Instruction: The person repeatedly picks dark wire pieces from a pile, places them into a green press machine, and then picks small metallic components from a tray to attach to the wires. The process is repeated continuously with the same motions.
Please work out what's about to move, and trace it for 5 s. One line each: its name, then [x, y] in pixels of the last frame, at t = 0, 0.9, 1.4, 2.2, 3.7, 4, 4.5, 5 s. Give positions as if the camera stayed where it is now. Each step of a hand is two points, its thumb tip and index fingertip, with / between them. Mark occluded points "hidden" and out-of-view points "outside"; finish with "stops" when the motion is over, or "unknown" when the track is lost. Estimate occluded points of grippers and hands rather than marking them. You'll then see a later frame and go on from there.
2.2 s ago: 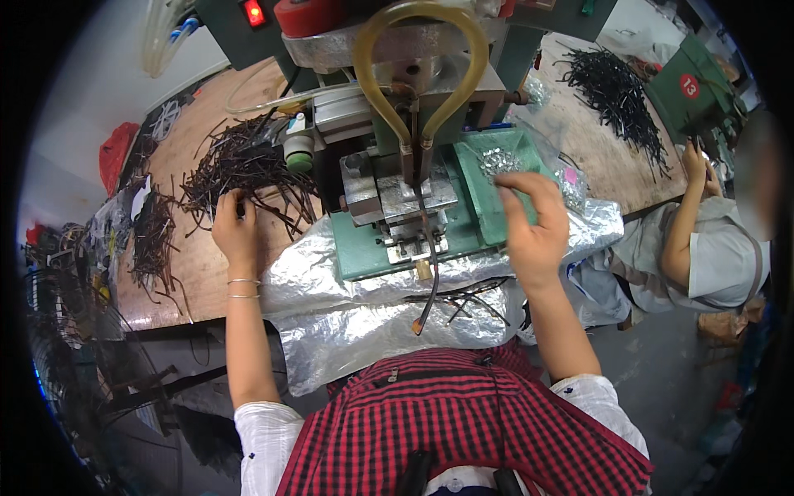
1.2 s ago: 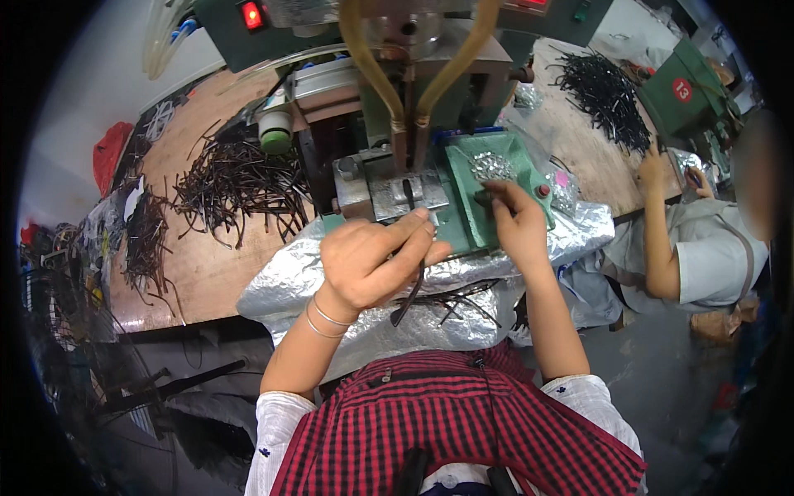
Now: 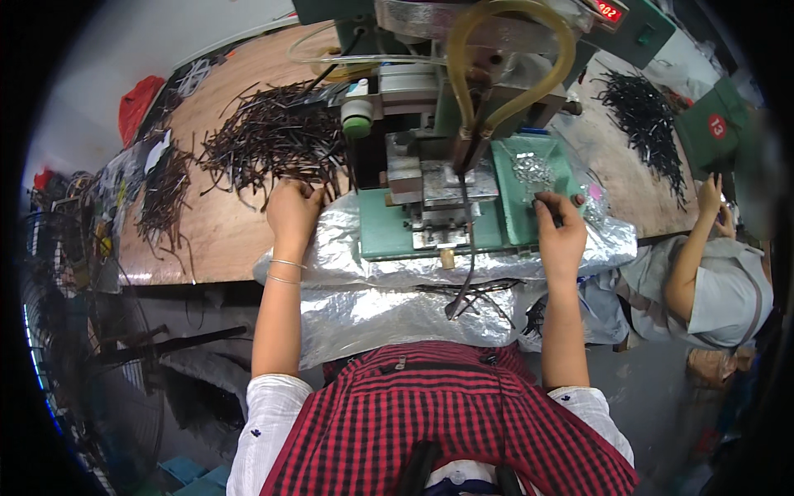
dark wire piece: hidden [267, 188] [332, 231] [464, 242] [465, 248] [465, 248] hidden hidden
dark wire piece: hidden hidden hidden hidden hidden [276, 165] [469, 242] [464, 247]
left hand: [323, 189]/[305, 198] [303, 170]/[302, 158] [379, 203]/[377, 184] [474, 245]/[471, 237] [285, 157]/[284, 147] [278, 159]/[286, 167] [477, 241]/[477, 230] [467, 244]/[477, 234]
right hand: [540, 206]/[540, 199] [466, 168]/[488, 130] [468, 191]/[464, 163] [562, 191]/[563, 179] [501, 174]/[508, 155] [467, 168]/[491, 129] [549, 180]/[556, 156] [528, 208]/[533, 201]

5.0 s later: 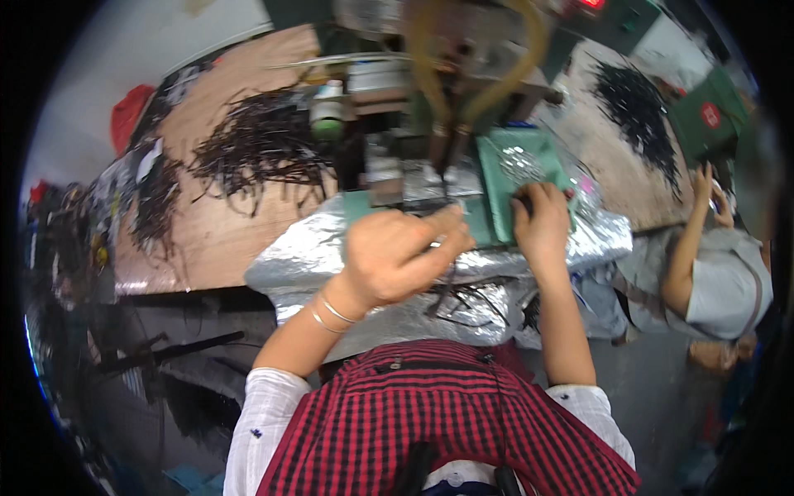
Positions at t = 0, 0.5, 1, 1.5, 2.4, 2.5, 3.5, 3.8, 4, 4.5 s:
dark wire piece: hidden hidden hidden [260, 195] [452, 250] [448, 251] [454, 248] [454, 248] [454, 248] hidden
dark wire piece: hidden hidden hidden hidden hidden hidden hidden [299, 175] [253, 151] [455, 247]
left hand: [453, 243]/[463, 232] [271, 172]/[272, 165] [275, 159]/[273, 157] [297, 177]/[286, 158] [462, 246]/[458, 235] [460, 246]/[458, 235] [256, 158]/[248, 150] [289, 162]/[295, 156] [288, 162]/[297, 148] [461, 239]/[456, 230]
right hand: [519, 204]/[523, 197] [534, 192]/[532, 181] [532, 207]/[533, 195] [443, 169]/[471, 121] [534, 200]/[538, 192] [525, 197]/[531, 192] [531, 201]/[531, 192] [474, 164]/[478, 154] [459, 164]/[481, 130] [524, 196]/[517, 170]

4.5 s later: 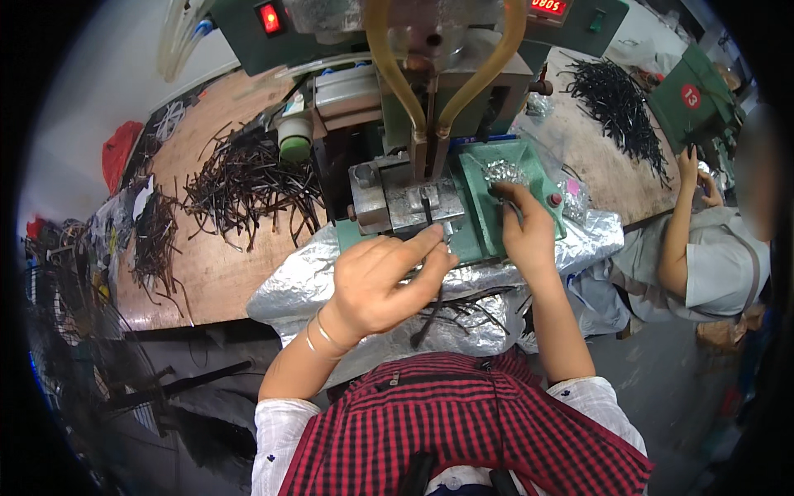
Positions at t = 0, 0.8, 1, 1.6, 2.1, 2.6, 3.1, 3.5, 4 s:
dark wire piece: hidden hidden hidden hidden [263, 211] [436, 261] [436, 267] [446, 267] [446, 267]
left hand: [445, 259]/[438, 253] [386, 288]/[394, 280] [242, 226]/[240, 215] [249, 186]/[243, 182] [249, 203]/[259, 206] [449, 264]/[448, 256] [450, 266]/[443, 258] [324, 260]/[329, 252] [273, 206]/[269, 199]
right hand: [506, 206]/[496, 182] [522, 208]/[523, 206] [527, 202]/[524, 193] [518, 213]/[516, 201] [424, 194]/[447, 147] [501, 208]/[495, 190] [514, 211]/[515, 201] [524, 202]/[526, 189] [551, 218]/[551, 209]

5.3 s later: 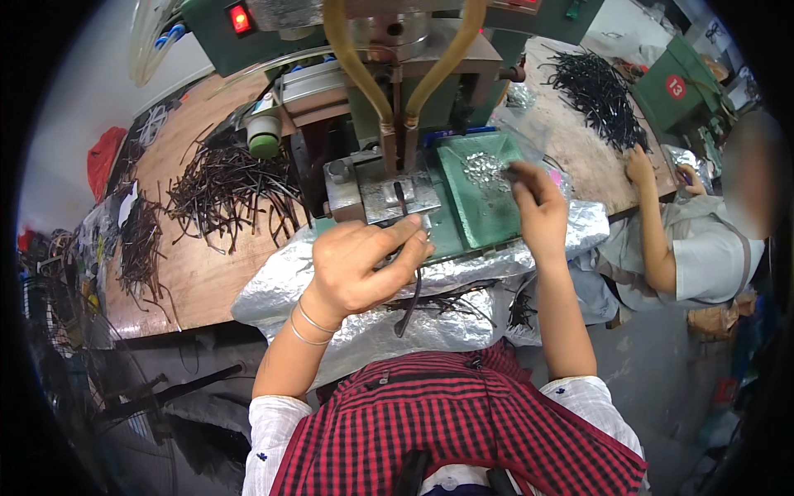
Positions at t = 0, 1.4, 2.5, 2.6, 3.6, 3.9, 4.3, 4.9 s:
dark wire piece: hidden hidden hidden hidden hidden hidden [249, 232] [422, 257]
left hand: [421, 247]/[422, 239] [228, 195]/[227, 187] [435, 267]/[427, 253] [436, 264]/[428, 252] [248, 208]/[242, 207] [252, 220]/[244, 220] [241, 220]/[243, 221] [435, 249]/[424, 244]
right hand: [517, 187]/[512, 168] [506, 223]/[503, 210] [507, 200]/[500, 182] [532, 178]/[527, 162] [498, 193]/[493, 183] [507, 209]/[506, 199] [418, 182]/[437, 148] [489, 210]/[483, 188]

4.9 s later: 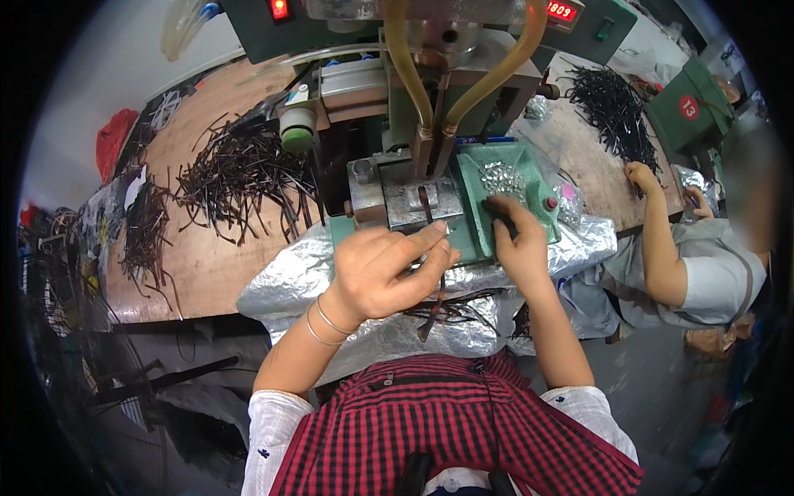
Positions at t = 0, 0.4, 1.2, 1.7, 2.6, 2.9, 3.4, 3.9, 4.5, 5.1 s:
dark wire piece: hidden hidden hidden [257, 251] [437, 268] [432, 262] [436, 267] [436, 267] [436, 267] hidden
dark wire piece: hidden hidden hidden hidden hidden hidden hidden hidden [260, 215] [433, 261]
left hand: [448, 255]/[438, 249] [444, 250]/[441, 247] [289, 225]/[280, 227] [249, 267]/[241, 266] [441, 248]/[432, 249] [434, 242]/[435, 242] [368, 274]/[377, 255] [275, 234]/[268, 235] [268, 211]/[272, 212] [438, 241]/[439, 234]
right hand: [500, 216]/[494, 194] [514, 218]/[517, 206] [511, 200]/[508, 190] [472, 197]/[476, 187] [506, 204]/[506, 182] [532, 188]/[533, 174] [523, 215]/[526, 208] [512, 206]/[511, 197] [434, 185]/[455, 150] [511, 194]/[510, 167]

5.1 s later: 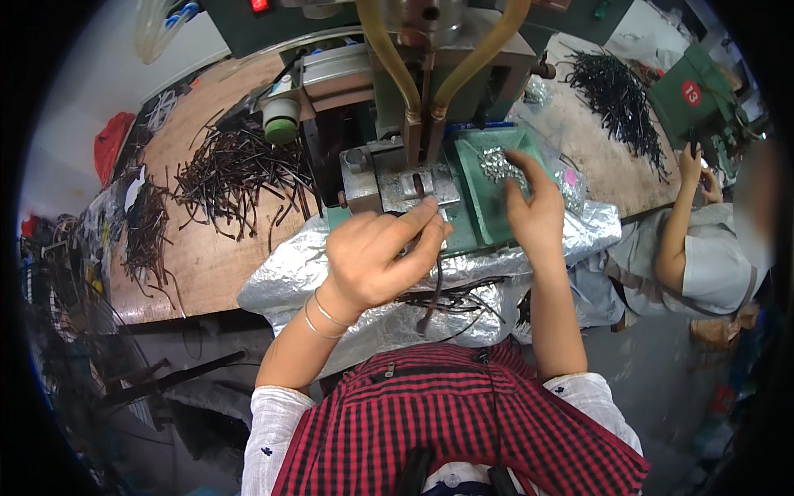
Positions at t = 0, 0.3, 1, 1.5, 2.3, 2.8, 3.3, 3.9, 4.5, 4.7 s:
dark wire piece: [434, 252] [426, 255] [456, 252] [456, 252] hidden hidden hidden hidden hidden hidden
dark wire piece: hidden hidden hidden hidden [283, 250] [438, 246] [465, 245] [465, 245] [436, 256] hidden
dark wire piece: hidden hidden hidden hidden hidden hidden hidden hidden [234, 219] [217, 179]
left hand: [437, 231]/[438, 224] [438, 228]/[430, 226] [215, 230]/[209, 216] [262, 233]/[256, 234] [310, 227]/[297, 221] [436, 257]/[439, 253] [335, 266]/[342, 250] [260, 218]/[253, 219] [249, 202]/[251, 193] [274, 160]/[264, 149]
right hand: [512, 182]/[511, 155] [535, 179]/[535, 159] [524, 192]/[526, 183] [542, 207]/[540, 197] [425, 220]/[448, 142] [537, 186]/[543, 170] [527, 202]/[528, 200] [551, 218]/[551, 206] [430, 179]/[460, 134] [422, 192]/[454, 127]

